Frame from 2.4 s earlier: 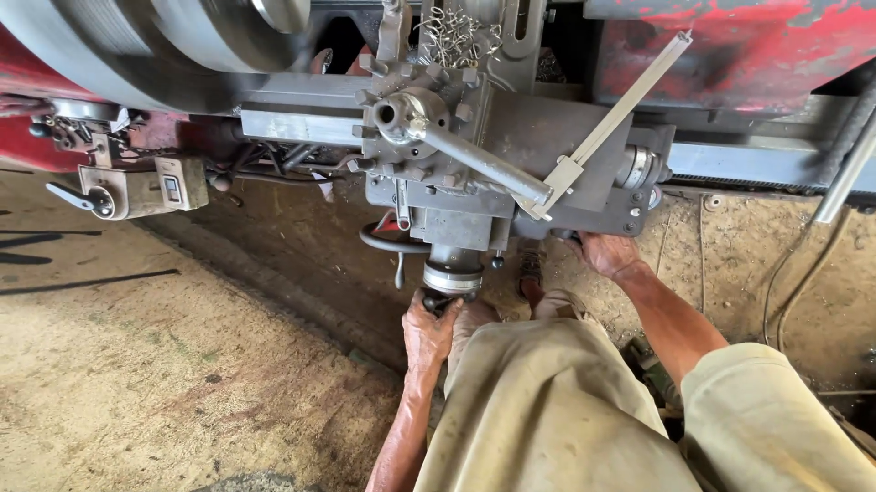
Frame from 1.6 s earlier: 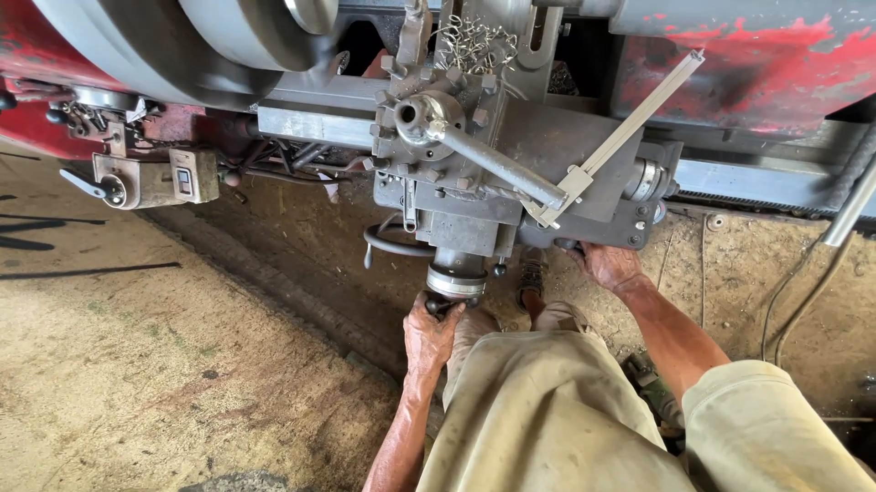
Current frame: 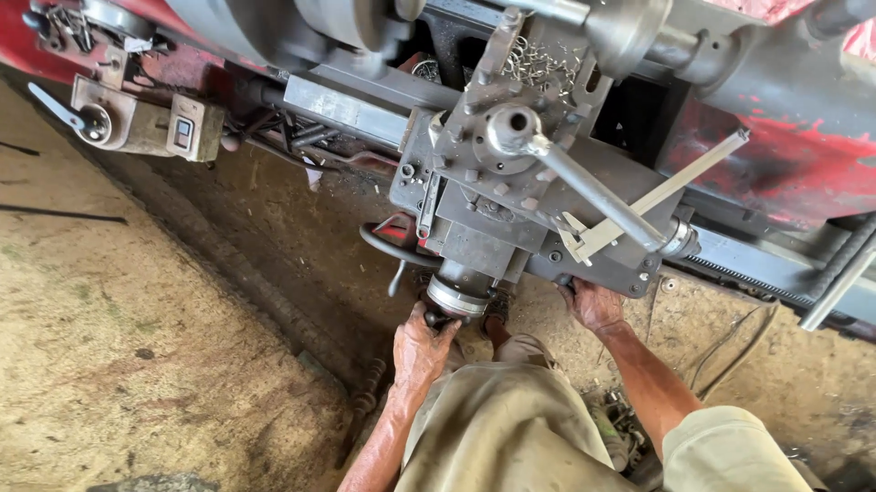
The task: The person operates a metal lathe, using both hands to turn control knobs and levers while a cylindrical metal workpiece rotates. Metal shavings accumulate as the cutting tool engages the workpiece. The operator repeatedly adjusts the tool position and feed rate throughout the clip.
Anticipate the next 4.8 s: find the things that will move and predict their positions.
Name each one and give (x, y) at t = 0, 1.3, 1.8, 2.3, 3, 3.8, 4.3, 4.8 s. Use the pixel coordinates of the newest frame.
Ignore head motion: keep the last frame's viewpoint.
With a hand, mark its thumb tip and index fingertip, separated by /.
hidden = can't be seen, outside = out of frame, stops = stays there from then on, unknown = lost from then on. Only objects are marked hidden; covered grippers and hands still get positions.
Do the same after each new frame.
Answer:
cross-slide ball crank with dial: (449, 309) (434, 307) (434, 303) stops
feed lever with black ball knob: (565, 282) (563, 289) (559, 286) (553, 282) (554, 277) (553, 277) (553, 277) (546, 274)
left hand: (460, 322)/(437, 322) (443, 316)/(420, 313) (444, 313)/(418, 305) stops
right hand: (553, 284)/(569, 283) (567, 287)/(570, 275) (564, 292)/(564, 275) (583, 286)/(572, 268) (547, 277)/(556, 275) (546, 279)/(549, 264) (548, 281)/(559, 282) (537, 284)/(550, 280)

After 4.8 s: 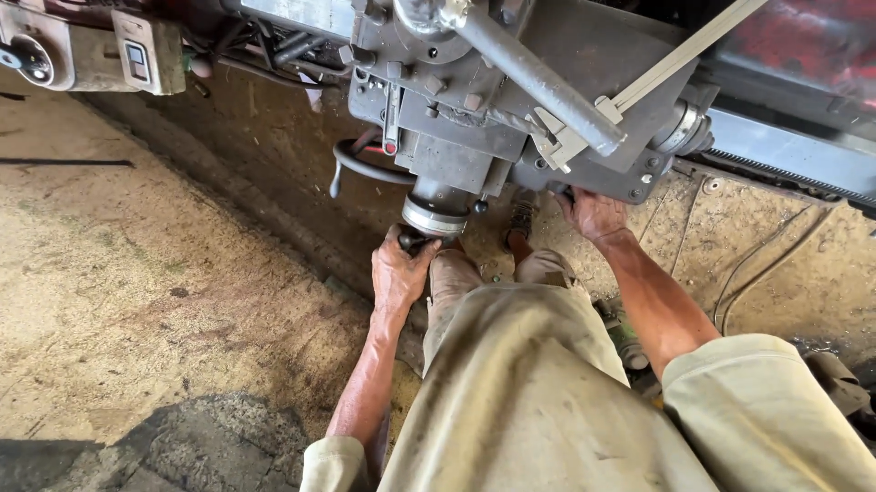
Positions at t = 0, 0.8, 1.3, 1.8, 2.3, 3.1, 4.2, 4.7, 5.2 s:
feed lever with black ball knob: (560, 189) (555, 189) (552, 190) (550, 190) (549, 189) (545, 190) (596, 207) (618, 223) (618, 223)
left hand: (440, 240)/(414, 241) (437, 238)/(412, 238) (435, 237)/(410, 236) (430, 237)/(407, 236) (426, 241)/(408, 235) (398, 236)/(403, 234) (337, 156)/(336, 164) (355, 166)/(351, 160) (368, 178)/(367, 200)
right hand: (549, 200)/(565, 195) (551, 191)/(567, 187) (548, 191)/(562, 186) (545, 189)/(560, 184) (544, 191)/(559, 187) (544, 190)/(561, 190) (515, 205)/(538, 173) (426, 255)/(438, 252) (396, 251)/(404, 250)

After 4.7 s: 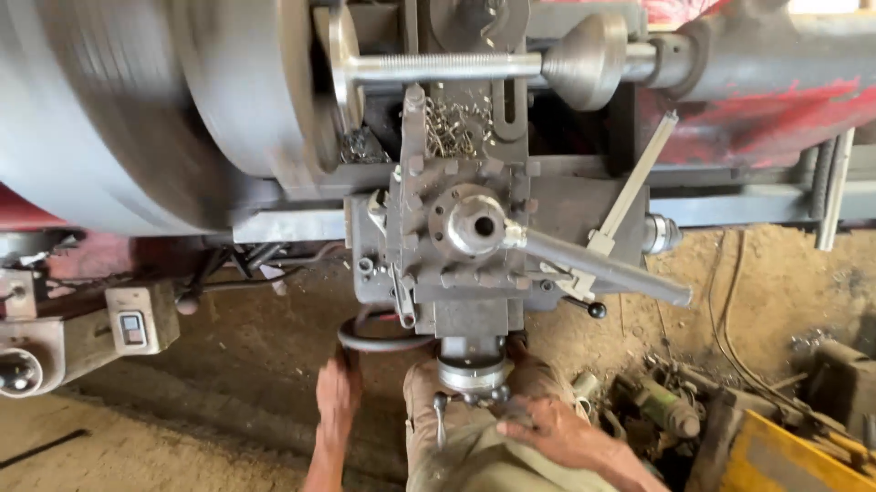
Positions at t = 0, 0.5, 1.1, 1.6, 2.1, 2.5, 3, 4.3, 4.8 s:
cross-slide ball crank with dial: (472, 394) (491, 400) (502, 383) (520, 392) (535, 390) (516, 393) (531, 383) (519, 376) (516, 381)
carriage handwheel: (387, 331) (402, 336) (416, 321) (424, 330) (422, 329) (432, 335) stops
feed lever with black ball knob: (595, 310) (595, 310) (595, 310) (595, 310) (595, 310) (595, 310) (595, 310) (588, 274) (583, 281)
left hand: (365, 353)/(356, 348) (384, 360)/(386, 381) (442, 358)/(443, 370) (455, 371)/(461, 361) (417, 348)/(410, 321) (382, 359)/(394, 362) (524, 374)/(489, 378) (538, 398)/(524, 407) (541, 400)/(528, 407)
right hand: (497, 428)/(498, 416) (468, 437)/(464, 428) (470, 427)/(479, 443) (488, 423)/(491, 450) (564, 411)/(577, 440) (507, 400)/(502, 420) (546, 437)/(549, 428) (649, 283)/(655, 276) (659, 276)/(663, 272)

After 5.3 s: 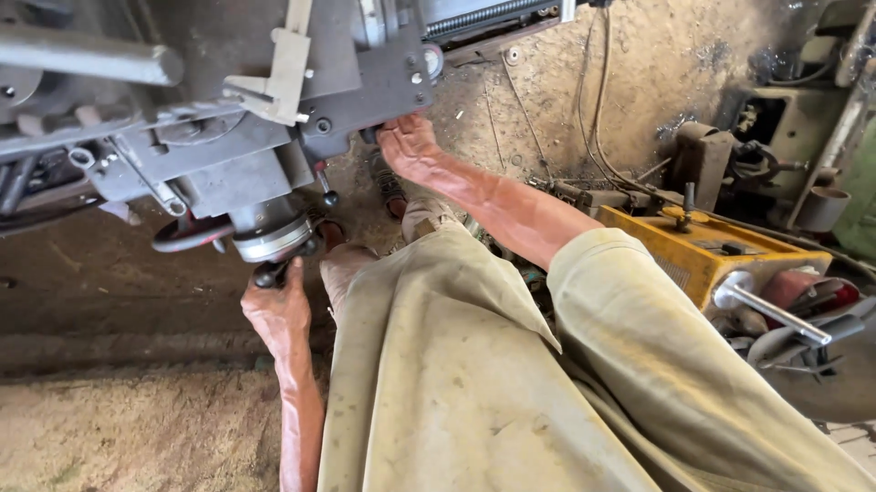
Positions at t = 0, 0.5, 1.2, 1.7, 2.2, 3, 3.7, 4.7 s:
cross-slide ball crank with dial: (278, 261) (275, 269) (271, 269) (265, 267) (259, 268) (254, 270) (248, 272) (239, 276)
feed lever with black ball knob: (372, 133) (369, 140) (377, 144) (375, 143) (370, 143) (364, 145) (356, 147) (344, 150)
left hand: (298, 262)/(285, 269) (298, 266)/(284, 272) (283, 269)/(275, 281) (277, 269)/(273, 280) (273, 270)/(270, 281) (266, 272)/(264, 282) (262, 274)/(260, 284) (253, 278)/(251, 287)
right hand: (402, 117)/(406, 112) (387, 180)/(385, 158) (378, 155)/(386, 134) (381, 158)/(390, 140) (381, 156)/(388, 137) (371, 153)/(379, 135) (366, 155)/(375, 138) (349, 159)/(355, 139)

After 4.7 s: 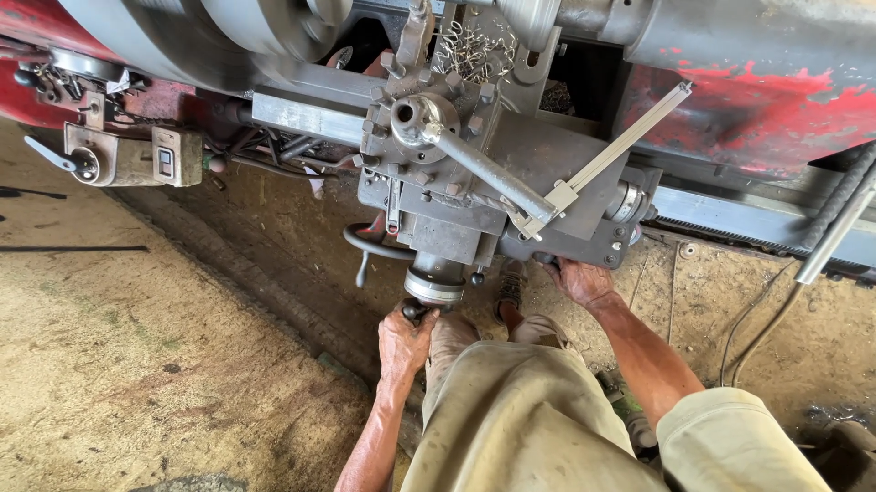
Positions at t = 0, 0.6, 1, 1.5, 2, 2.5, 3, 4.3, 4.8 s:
cross-slide ball crank with dial: (426, 301) (421, 300) (421, 299) (415, 300) (411, 297) (404, 294) (396, 292) (391, 289) (389, 289)
left hand: (435, 310)/(425, 312) (432, 308)/(421, 313) (430, 308)/(419, 311) (425, 308)/(413, 311) (418, 309)/(407, 315) (414, 303)/(397, 304) (405, 297)/(389, 303) stops
right hand: (542, 265)/(556, 254) (540, 263)/(556, 256) (533, 263)/(551, 258) (525, 261)/(543, 254) (522, 260)/(540, 257) (527, 258)/(540, 251) (527, 258)/(538, 258) (523, 258)/(535, 269) (539, 261)/(537, 243)

